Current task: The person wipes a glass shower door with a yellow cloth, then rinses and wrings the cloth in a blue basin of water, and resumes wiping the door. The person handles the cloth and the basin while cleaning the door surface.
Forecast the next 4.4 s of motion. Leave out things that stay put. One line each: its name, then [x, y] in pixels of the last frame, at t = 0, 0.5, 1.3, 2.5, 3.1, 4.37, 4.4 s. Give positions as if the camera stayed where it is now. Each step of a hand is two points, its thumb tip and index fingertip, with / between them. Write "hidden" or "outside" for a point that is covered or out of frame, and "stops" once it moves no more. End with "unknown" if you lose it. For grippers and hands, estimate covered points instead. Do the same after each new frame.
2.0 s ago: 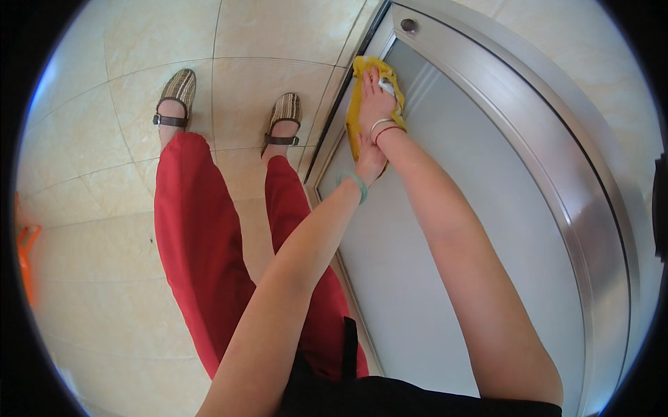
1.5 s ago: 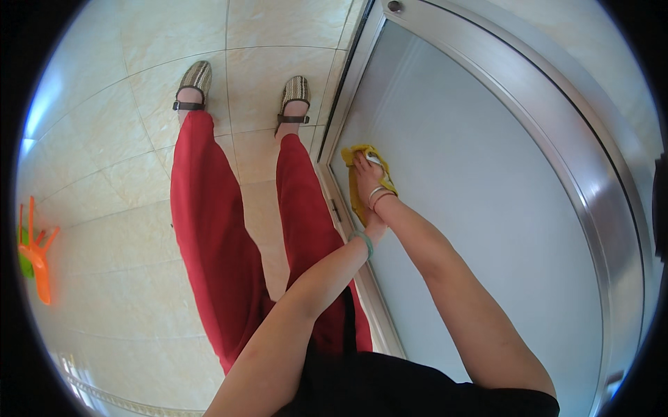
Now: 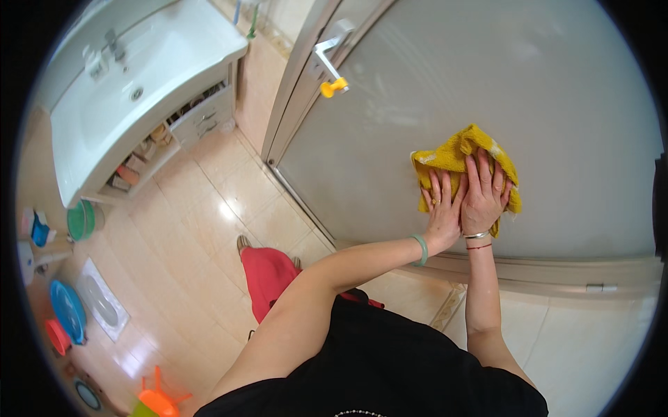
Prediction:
yellow cloth: [467, 172] [569, 134] [615, 149] outside hidden [611, 91] [600, 87]
left hand: [468, 209]/[461, 174] [540, 163]/[565, 144] [596, 161]/[620, 163] [543, 8]/outside unknown
right hand: [470, 176]/[471, 156] [577, 154]/[591, 136] [619, 166]/[635, 167] unknown

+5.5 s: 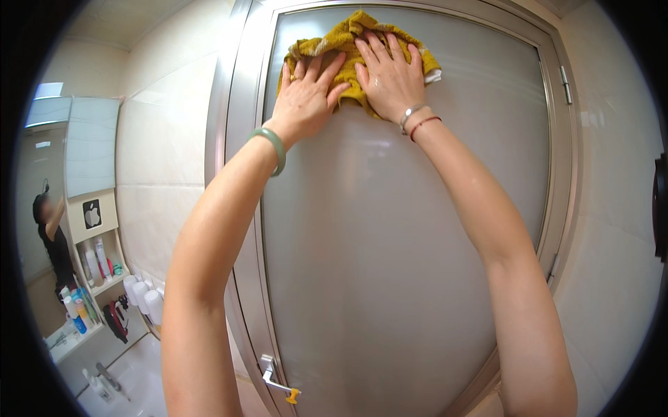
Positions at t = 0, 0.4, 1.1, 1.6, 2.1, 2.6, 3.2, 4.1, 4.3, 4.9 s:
yellow cloth: [357, 63] [314, 31] [274, 108] [283, 294] [345, 301] [445, 151] [505, 212] [365, 372] [361, 336] [337, 306]
left hand: [344, 86]/[342, 53] [301, 44]/[302, 20] [262, 135]/[252, 106] [294, 316]/[273, 298] [348, 325]/[331, 301] [437, 155]/[428, 114] [507, 224]/[517, 196] [342, 380]/[344, 373] [342, 347]/[341, 337] [344, 143]/[338, 109]
right hand: [360, 65]/[361, 40] [316, 28]/[321, 12] [267, 111]/[268, 82] [287, 307]/[271, 286] [356, 315]/[341, 296] [454, 141]/[459, 108] [516, 215]/[530, 192] [367, 381]/[379, 369] [361, 348]/[369, 334] [369, 133]/[374, 98]

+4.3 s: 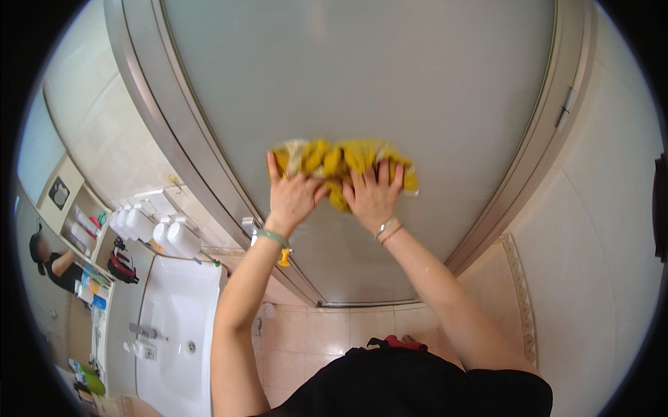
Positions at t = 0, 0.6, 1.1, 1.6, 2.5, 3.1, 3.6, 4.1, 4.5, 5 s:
yellow cloth: [342, 169] [302, 134] [257, 97] [376, 196] [516, 87] [435, 222] [345, 215] [242, 220] [261, 235] [271, 249]
left hand: [324, 186]/[321, 175] outside [250, 81]/[222, 57] [379, 220]/[364, 205] [518, 102]/[531, 77] [420, 232]/[433, 221] [333, 230]/[340, 219] [254, 231]/[231, 216] [269, 248]/[257, 236] [271, 254]/[263, 246]
right hand: [346, 184]/[351, 164] outside [242, 50]/[223, 22] [380, 208]/[370, 198] [525, 87]/[538, 65] [431, 226]/[452, 220] [339, 230]/[363, 214] [264, 224]/[249, 204] [273, 253]/[259, 238] [282, 247]/[265, 241]

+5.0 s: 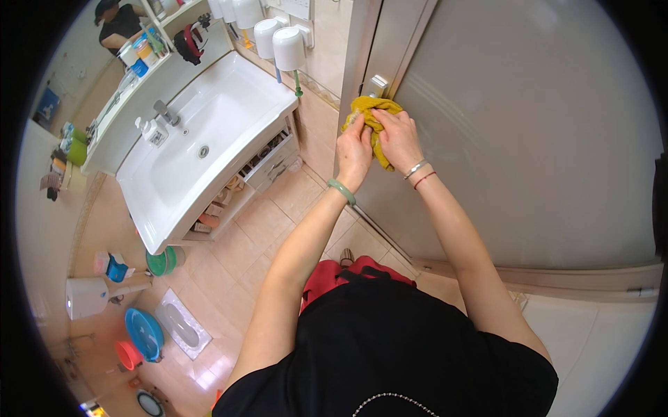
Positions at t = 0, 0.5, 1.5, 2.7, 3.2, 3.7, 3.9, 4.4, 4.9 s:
yellow cloth: [373, 123] [388, 142] [349, 164] [356, 151] [355, 150] [352, 146] [346, 149] [314, 190] [280, 229]
frosted glass door with metal frame: [522, 146] [522, 146] [522, 146] [489, 158] [499, 147] [501, 147] [488, 147] [442, 177] [417, 203]
left hand: [368, 127]/[366, 114] [385, 150]/[377, 128] [345, 151]/[359, 157] [356, 110]/[372, 122] [368, 112]/[371, 129] [371, 119]/[363, 126] [368, 121]/[360, 128] [333, 158]/[330, 156] [301, 220]/[310, 200]
right hand: [384, 130]/[375, 112] [406, 144]/[397, 126] [344, 162]/[347, 148] [362, 110]/[374, 128] [374, 110]/[371, 134] [379, 115]/[368, 133] [375, 119]/[364, 138] [340, 156]/[347, 176] [300, 229]/[319, 243]

